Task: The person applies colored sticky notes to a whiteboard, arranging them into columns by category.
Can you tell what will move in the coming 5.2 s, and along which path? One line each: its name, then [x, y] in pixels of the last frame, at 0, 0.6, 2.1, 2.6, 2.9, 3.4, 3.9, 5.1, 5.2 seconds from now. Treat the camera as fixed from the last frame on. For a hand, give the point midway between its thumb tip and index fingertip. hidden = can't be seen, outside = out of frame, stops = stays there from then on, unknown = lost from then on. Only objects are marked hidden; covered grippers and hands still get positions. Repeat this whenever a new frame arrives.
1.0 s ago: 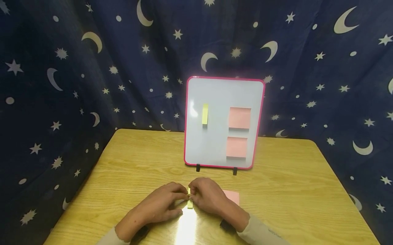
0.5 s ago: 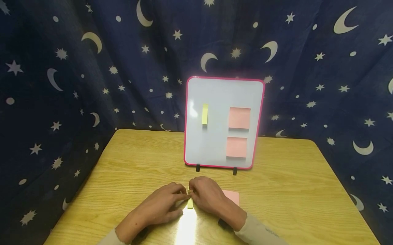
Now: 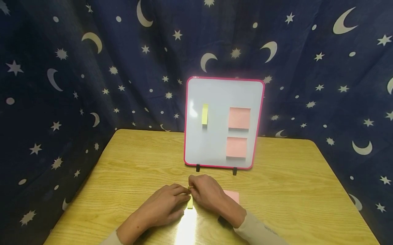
narrow yellow sticky note: [190, 186] [190, 184] [191, 170] [195, 163] [197, 159] [198, 151] [201, 147] stops
right hand: [194, 190] [195, 187] [195, 175] [200, 167] [201, 164] [202, 155] [203, 151] [205, 148] [205, 148]

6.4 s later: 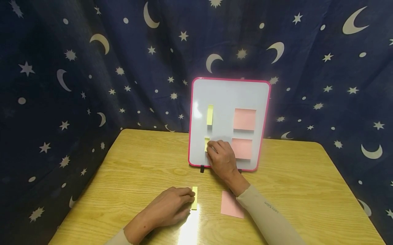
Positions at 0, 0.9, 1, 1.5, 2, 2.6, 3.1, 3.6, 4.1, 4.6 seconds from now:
left hand: [192, 207] [193, 196] [193, 191] [196, 172] [201, 156] [202, 151] stops

